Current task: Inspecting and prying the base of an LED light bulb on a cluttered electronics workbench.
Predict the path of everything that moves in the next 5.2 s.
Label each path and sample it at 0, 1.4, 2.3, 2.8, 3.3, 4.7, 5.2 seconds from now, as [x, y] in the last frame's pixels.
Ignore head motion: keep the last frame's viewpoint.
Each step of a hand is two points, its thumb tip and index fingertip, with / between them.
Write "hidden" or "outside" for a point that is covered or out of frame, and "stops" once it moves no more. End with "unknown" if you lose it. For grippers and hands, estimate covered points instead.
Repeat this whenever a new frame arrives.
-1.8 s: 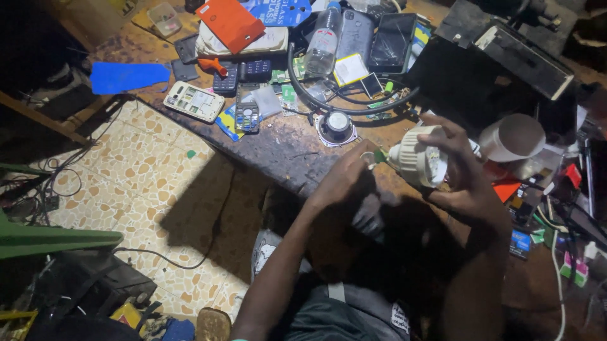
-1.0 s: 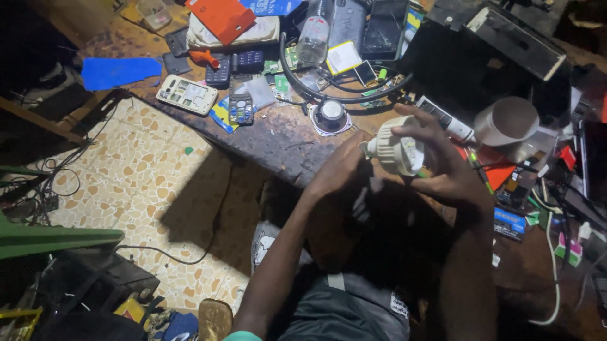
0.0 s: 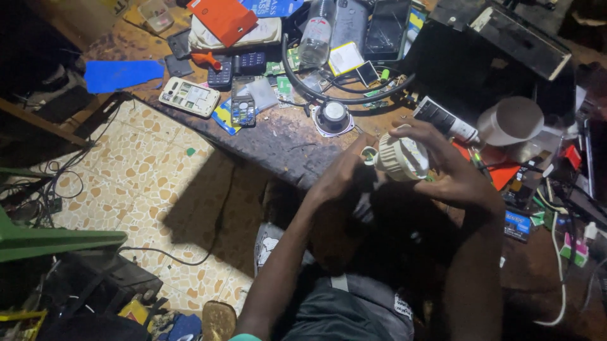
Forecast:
white LED light bulb: [400, 156] [392, 145] [396, 145] [393, 158] [367, 152] [354, 132] [357, 132]
left hand: [370, 161]/[382, 156] [362, 145]/[368, 141] [362, 145]/[372, 139] [366, 147]/[369, 134] [333, 152]/[337, 139] [324, 138]/[332, 129] [323, 139]/[331, 130]
right hand: [411, 194]/[398, 135] [393, 179]/[383, 143] [398, 171]/[400, 121] [397, 157]/[397, 134] [432, 154]/[426, 135] [407, 126]/[408, 120] [393, 132]/[391, 122]

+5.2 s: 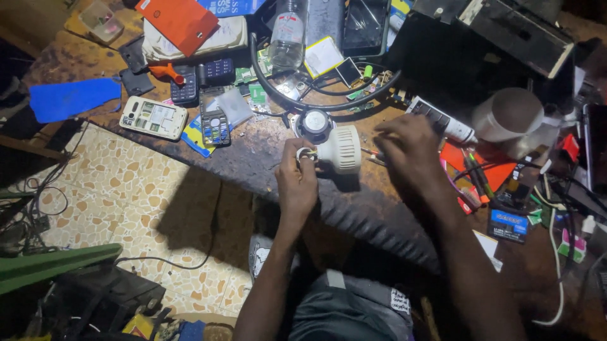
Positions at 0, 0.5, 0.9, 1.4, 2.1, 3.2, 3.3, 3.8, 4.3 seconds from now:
white LED light bulb: [340, 150] [337, 148] [326, 144] [292, 136] [292, 138] [307, 133] [307, 135] [289, 131] [258, 129]
left hand: [304, 161]/[312, 150] [299, 159]/[307, 148] [288, 160]/[297, 150] [271, 163]/[268, 155] [270, 162]/[267, 156] [276, 159]/[279, 152] [277, 159]/[280, 152] [268, 160]/[266, 153] [241, 160]/[239, 153]
right hand: [380, 143]/[376, 132] [410, 134]/[410, 121] [397, 150]/[392, 139] [414, 142]/[411, 135] [422, 145]/[420, 133] [399, 118]/[396, 116] [395, 125]/[392, 123] [389, 126]/[393, 121] [374, 158]/[376, 148]

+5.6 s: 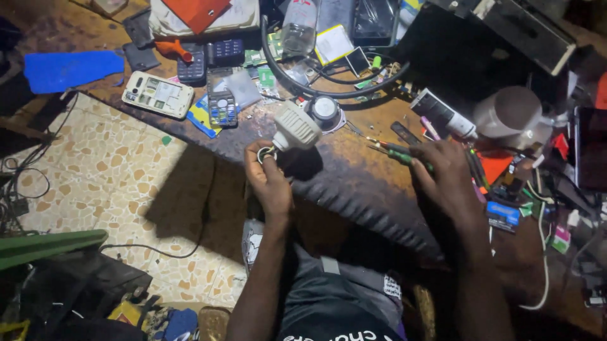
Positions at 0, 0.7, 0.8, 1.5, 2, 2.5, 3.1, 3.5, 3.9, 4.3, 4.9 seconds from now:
white LED light bulb: [296, 127] [295, 124] [295, 124] [283, 123] [293, 117] [298, 120] [331, 116] [316, 116] [331, 143] [324, 145] [329, 147]
green-handled screwdriver: [402, 157] [381, 156] [380, 155] [331, 127] [349, 148] [342, 137] [392, 200] [394, 182] [389, 182] [394, 183] [417, 209]
black and red screwdriver: [394, 148] [389, 140] [387, 139] hidden hidden [413, 180] stops
left hand: [269, 157]/[271, 145] [267, 156]/[271, 147] [268, 156]/[270, 147] [262, 156]/[264, 146] [264, 155]/[269, 145] [269, 156]/[273, 145] [309, 148]/[309, 139] [300, 151]/[297, 138] [298, 147]/[303, 136] [288, 147]/[289, 140] [300, 158]/[299, 150]
right hand: [412, 165]/[411, 152] [391, 158]/[393, 145] [391, 156]/[393, 144] [350, 146]/[345, 113] [357, 142]/[354, 127] [338, 138]/[345, 134] [385, 189]/[381, 166] [385, 174]/[373, 149] [380, 172]/[366, 152] [376, 173]/[363, 153] [393, 192]/[387, 166]

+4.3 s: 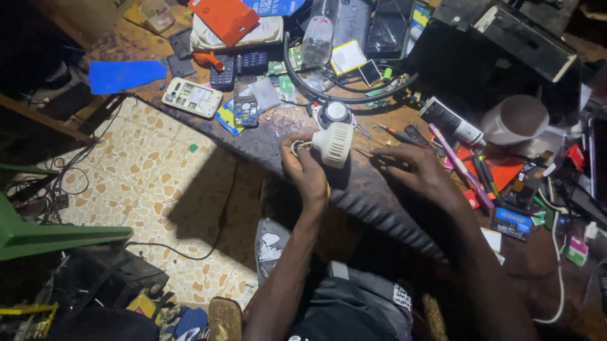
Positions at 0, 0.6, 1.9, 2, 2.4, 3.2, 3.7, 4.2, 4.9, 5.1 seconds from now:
white LED light bulb: [333, 144] [337, 145] [363, 149] [363, 149] [364, 151] [369, 152] [363, 160] stops
green-handled screwdriver: [384, 160] [403, 176] [357, 179] [358, 179] [360, 177] [368, 175] [365, 162] [374, 152] [365, 161] [363, 158]
left hand: [301, 145]/[301, 139] [310, 155]/[309, 147] [329, 148]/[339, 152] [330, 147]/[340, 153] [332, 147]/[341, 153] [339, 151]/[343, 155] [337, 150]/[344, 155] [333, 147]/[341, 154] [317, 148]/[336, 144] [322, 153]/[333, 143]
right hand: [381, 171]/[369, 152] [396, 187]/[390, 163] [359, 187]/[354, 164] [359, 187]/[354, 164] [361, 189]/[356, 168] [378, 191]/[364, 167] [375, 171]/[367, 153] [383, 153]/[397, 136] [371, 162]/[383, 153] [369, 162]/[380, 155]

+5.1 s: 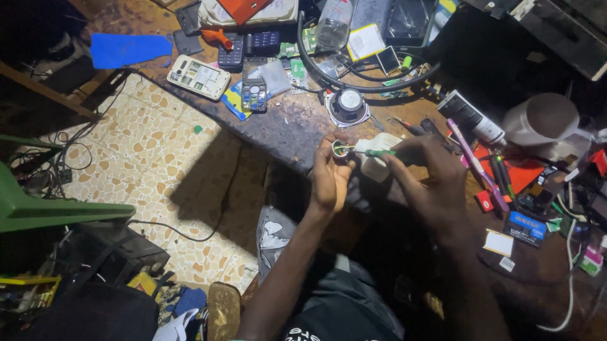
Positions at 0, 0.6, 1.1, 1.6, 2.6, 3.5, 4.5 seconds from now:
white LED light bulb: [376, 156] [374, 147] [372, 152] [366, 162] [368, 169] [363, 174] [361, 186]
green-handled screwdriver: [379, 153] [419, 160] [425, 167] [435, 149] [418, 167] stops
left hand: [334, 144]/[345, 134] [340, 153]/[347, 143] [330, 147]/[338, 146] [332, 149]/[338, 147] [331, 165]/[336, 150] [329, 168]/[334, 148] [334, 172]/[346, 160]
right hand: [384, 158]/[397, 150] [425, 160]/[443, 156] [436, 164]/[455, 163] [440, 147]/[455, 154] [354, 193]/[390, 135] [345, 194]/[369, 149] [354, 208]/[359, 178]

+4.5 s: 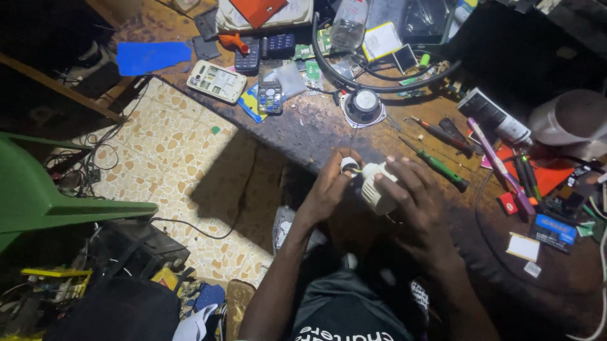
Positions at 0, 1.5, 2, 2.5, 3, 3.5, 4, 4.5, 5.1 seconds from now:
white LED light bulb: [377, 188] [383, 191] [397, 209] [422, 239] [416, 257] [413, 264] [414, 263] [411, 265] [417, 270]
left hand: [349, 173]/[362, 162] [355, 177]/[364, 174] [366, 188]/[374, 183] [379, 213]/[386, 205] [381, 215]/[389, 207] [383, 224]/[395, 212] [382, 219]/[395, 212] [382, 228]/[395, 212] [386, 226]/[397, 216]
right hand: [370, 210]/[375, 180] [373, 212]/[385, 189] [399, 242]/[407, 222] [430, 283]/[439, 257] [420, 297]/[426, 278] [425, 288]/[425, 280] [422, 306]/[421, 282] [399, 300]/[415, 280] [424, 307]/[429, 288]

